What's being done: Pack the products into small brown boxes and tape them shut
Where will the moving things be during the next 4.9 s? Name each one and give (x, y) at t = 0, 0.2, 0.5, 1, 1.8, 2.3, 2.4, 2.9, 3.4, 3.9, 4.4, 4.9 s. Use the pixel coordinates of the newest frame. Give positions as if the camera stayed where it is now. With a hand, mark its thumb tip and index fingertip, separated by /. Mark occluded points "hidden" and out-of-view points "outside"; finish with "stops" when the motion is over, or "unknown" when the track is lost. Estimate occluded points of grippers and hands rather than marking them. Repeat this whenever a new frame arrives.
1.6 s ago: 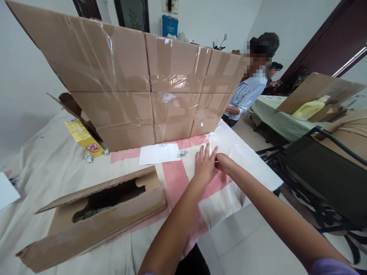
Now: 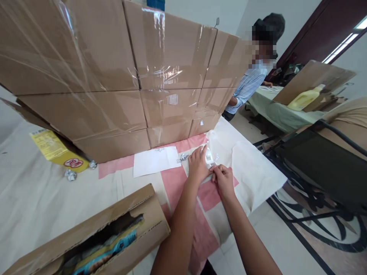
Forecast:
small brown cardboard box: (100, 243) (100, 243) (100, 243) (100, 243) (100, 243) (100, 243) (100, 243) (100, 243) (121, 217) (140, 208) (134, 208) (135, 205)
strip of clear tape: hidden hidden hidden (214, 168) (217, 164) (216, 166) (216, 169) (184, 193) (99, 258) (144, 207) (127, 214) (120, 208)
left hand: (210, 165)/(205, 146) (212, 165)/(206, 147) (212, 166)/(205, 147) (211, 166)/(206, 148) (216, 165)/(216, 158) (218, 165)/(218, 167) (220, 165)/(220, 169) outside (122, 274)/outside (144, 204)/(148, 204) (129, 210)/(125, 208) (126, 202)/(126, 179)

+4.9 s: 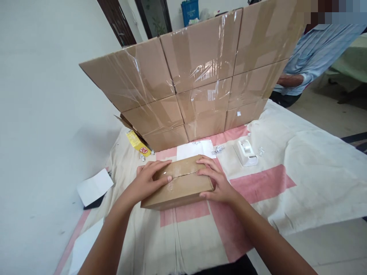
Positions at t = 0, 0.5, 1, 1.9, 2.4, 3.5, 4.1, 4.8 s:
small brown cardboard box: (178, 183) (177, 188) (177, 187) (173, 186) (172, 188) stops
small whitish piece of tape: (239, 114) (239, 114) (240, 115) (210, 175) hidden hidden hidden hidden
right hand: (199, 199)/(196, 176) (227, 152)/(219, 148) (243, 113)/(240, 116) (214, 175)/(214, 179) (209, 183)/(215, 177) (213, 182)/(215, 182) (215, 179)/(220, 183) (212, 178)/(220, 189)

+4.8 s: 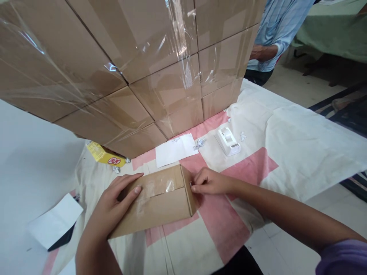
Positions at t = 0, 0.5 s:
right hand: (193, 182)/(205, 190) (194, 185)/(193, 183)

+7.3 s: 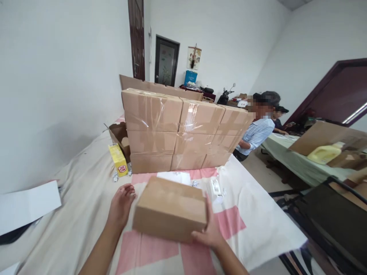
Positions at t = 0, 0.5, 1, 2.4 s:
small brown cardboard box: (171, 210) (256, 179) (239, 160) (175, 166)
yellow product carton: (119, 160) (119, 160) (119, 160) (9, 135)
open brown cardboard box: (119, 137) (119, 137) (119, 137) (59, 111)
left hand: (127, 190)/(130, 190) (143, 195)/(145, 194) (158, 204)/(158, 206) (5, 157)/(12, 143)
right hand: (196, 242)/(206, 198) (251, 191)/(281, 189) (233, 166)/(255, 164) (34, 131)/(40, 134)

